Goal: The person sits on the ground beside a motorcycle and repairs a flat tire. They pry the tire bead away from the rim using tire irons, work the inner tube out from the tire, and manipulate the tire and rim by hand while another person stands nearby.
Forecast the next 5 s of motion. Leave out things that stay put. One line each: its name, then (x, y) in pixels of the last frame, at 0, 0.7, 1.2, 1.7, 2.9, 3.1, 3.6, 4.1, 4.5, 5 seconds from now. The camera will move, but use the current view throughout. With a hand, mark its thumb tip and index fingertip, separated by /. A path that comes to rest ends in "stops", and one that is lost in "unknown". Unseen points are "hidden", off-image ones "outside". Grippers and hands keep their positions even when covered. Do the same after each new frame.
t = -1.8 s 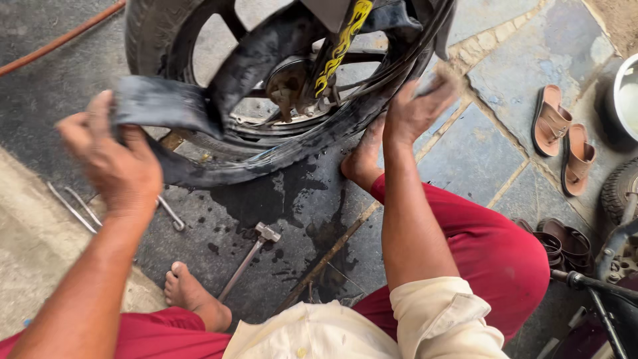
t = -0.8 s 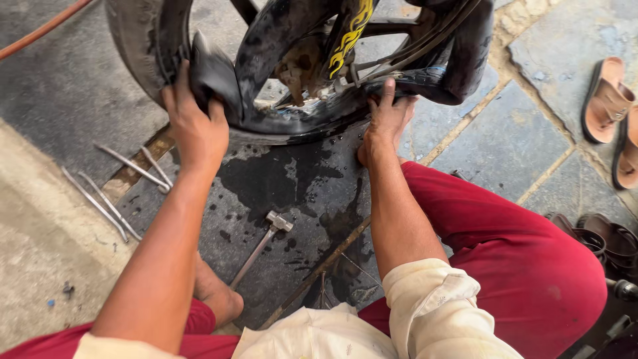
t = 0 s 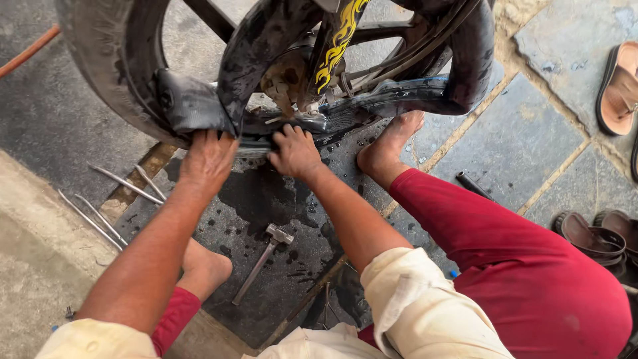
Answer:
black rubber inner tube: (244, 65) (249, 68) (246, 66) (262, 77) (268, 69) (271, 66) (270, 37) (180, 57) (235, 54) (235, 54)
motorcycle front wheel with tire: (284, 65) (287, 73) (285, 70) (289, 77) (292, 76) (301, 74) (301, 61) (298, 63) (285, 61) (294, 72)
left hand: (223, 156)/(233, 128) (228, 156)/(228, 146) (217, 159)/(228, 136) (225, 161)/(225, 157) (257, 160)/(260, 158) (312, 157)/(310, 142) (291, 65)/(255, 46) (153, 122)/(156, 121) (272, 150)/(258, 158) (301, 148)/(303, 142)
right hand: (268, 158)/(274, 137) (277, 173)/(277, 150) (273, 145)/(287, 116) (268, 150)/(275, 147) (308, 160)/(311, 155) (356, 140)/(359, 142) (370, 118)/(373, 118) (369, 117)/(372, 118) (359, 120)/(356, 113) (370, 148)/(361, 127)

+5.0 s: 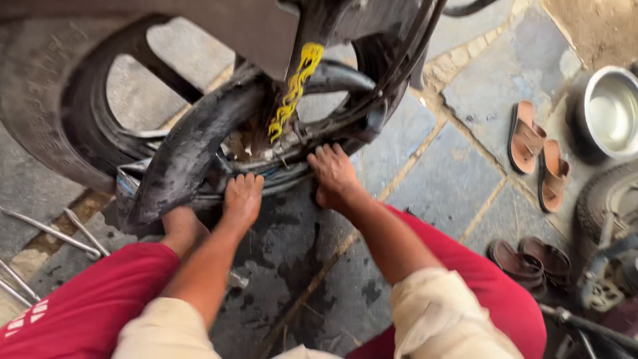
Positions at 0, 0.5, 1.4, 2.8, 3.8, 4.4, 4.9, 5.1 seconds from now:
motorcycle front wheel with tire: (249, 115) (256, 82) (261, 89) (260, 82) (262, 82) (264, 84) stops
left hand: (257, 185)/(259, 179) (250, 178)/(254, 174) (280, 156)/(273, 157) (286, 180)/(286, 165) (277, 172)/(282, 163) (281, 169)/(274, 156) (278, 171)/(278, 172) (275, 171)/(279, 166)
right hand: (325, 186)/(316, 166) (323, 170)/(323, 150) (304, 169)/(304, 162) (298, 150)/(298, 143) (303, 155)/(295, 134) (295, 160)/(292, 142) (289, 128)/(296, 133) (294, 121)/(292, 126)

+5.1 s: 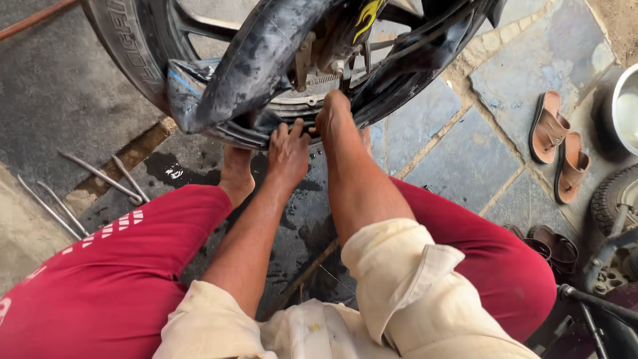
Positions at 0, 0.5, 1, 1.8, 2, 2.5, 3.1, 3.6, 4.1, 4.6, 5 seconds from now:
black rubber inner tube: (254, 60) (254, 60) (265, 56) (258, 55) (261, 57) (264, 44) stops
motorcycle front wheel with tire: (304, 55) (308, 58) (311, 57) (299, 62) (301, 62) (301, 59) (296, 63) (297, 56) (299, 60) (298, 67) (298, 68)
left hand: (306, 137)/(309, 133) (308, 132)/(309, 137) (308, 102)/(311, 96) (296, 85)/(300, 90) (299, 90)/(301, 94) (287, 91)/(294, 95) (279, 91)/(290, 98) (306, 126)/(305, 119) (310, 136)/(308, 136) (306, 146)/(303, 144) (306, 152)/(303, 139)
right hand: (324, 93)/(320, 99) (341, 93)/(327, 96) (355, 81)/(327, 89) (352, 85)/(320, 86) (354, 89)/(325, 87) (360, 86)/(324, 85) (355, 83)/(313, 92) (353, 83)/(317, 87) (358, 84)/(321, 84) (350, 89)/(315, 93) (339, 87)/(317, 92)

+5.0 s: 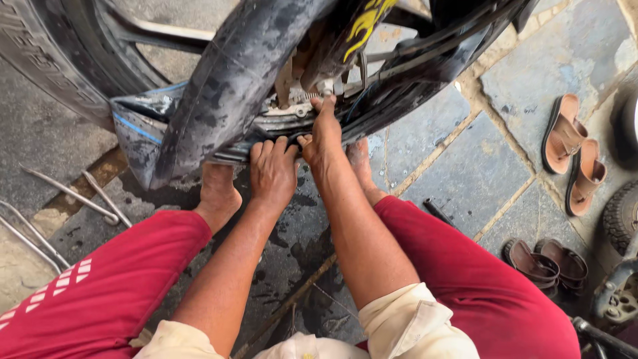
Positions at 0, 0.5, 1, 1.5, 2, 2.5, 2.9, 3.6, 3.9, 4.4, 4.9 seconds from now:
motorcycle front wheel with tire: (289, 70) (300, 74) (350, 48) (369, 15) (347, 51) (286, 57) (279, 52) (268, 61) (266, 65) (265, 73) (275, 65)
steel tire iron with ring end: (70, 192) (70, 192) (70, 192) (106, 189) (112, 227) (127, 295) (301, 228) (309, 221) (309, 221) (309, 219) (296, 212)
left hand: (298, 164)/(295, 151) (298, 146)/(299, 151) (221, 218)/(224, 205) (136, 197)/(124, 200) (128, 236)/(130, 250) (244, 180)/(236, 182) (278, 228)/(274, 219) (271, 146)/(266, 140) (285, 163)/(280, 141) (274, 158)/(283, 141) (277, 136)/(286, 125)
right hand: (335, 92)/(311, 94) (345, 97)/(323, 101) (351, 80)/(329, 88) (366, 76)/(345, 87) (306, 107)/(323, 91) (281, 160)/(282, 129) (282, 161)/(279, 133) (294, 155)/(287, 137) (323, 154)/(325, 143) (317, 202)/(318, 220) (290, 211)/(285, 206)

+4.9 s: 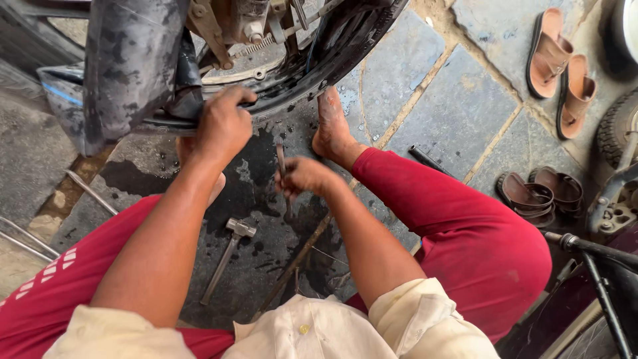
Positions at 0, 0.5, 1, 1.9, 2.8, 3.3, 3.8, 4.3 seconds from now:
motorcycle front wheel with tire: (224, 30) (219, 18) (220, 27) (215, 29) (230, 33) (246, 21) (265, 17) (277, 24)
steel tire iron with ring end: (284, 182) (234, 137) (220, 128) (242, 133) (249, 131) (255, 135) (260, 131) (260, 129)
left hand: (244, 106)/(251, 93) (228, 156)/(217, 145) (222, 153)/(205, 151) (246, 152)/(238, 148) (251, 147)/(246, 142) (257, 152)/(256, 152) (266, 158)/(262, 154) (267, 158)/(262, 148)
right hand: (277, 182)/(272, 178) (266, 106)/(264, 96) (261, 128)/(254, 111) (257, 122)/(259, 116) (277, 68)/(273, 76) (293, 60)/(284, 63) (307, 69)/(299, 69) (307, 43)/(306, 71)

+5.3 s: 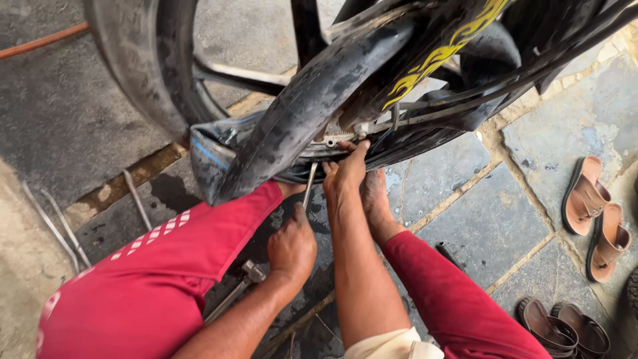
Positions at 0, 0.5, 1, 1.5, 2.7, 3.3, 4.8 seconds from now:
motorcycle front wheel with tire: (344, 95) (340, 98) (328, 98) (323, 104) (315, 103) (314, 98) (336, 83)
steel tire iron with ring end: (308, 191) (308, 187) (308, 265) stops
left hand: (301, 224)/(294, 205) (301, 218)/(297, 207) (303, 225)/(302, 202) (316, 178)/(316, 176) (316, 177)/(316, 176) (313, 175)/(312, 175) (321, 164)/(315, 160)
right hand: (367, 143)/(344, 142) (367, 145)/(348, 135) (359, 125)/(338, 129) (340, 183)/(341, 164) (333, 184)/(335, 170) (336, 182)/(335, 163) (334, 174)/(336, 167)

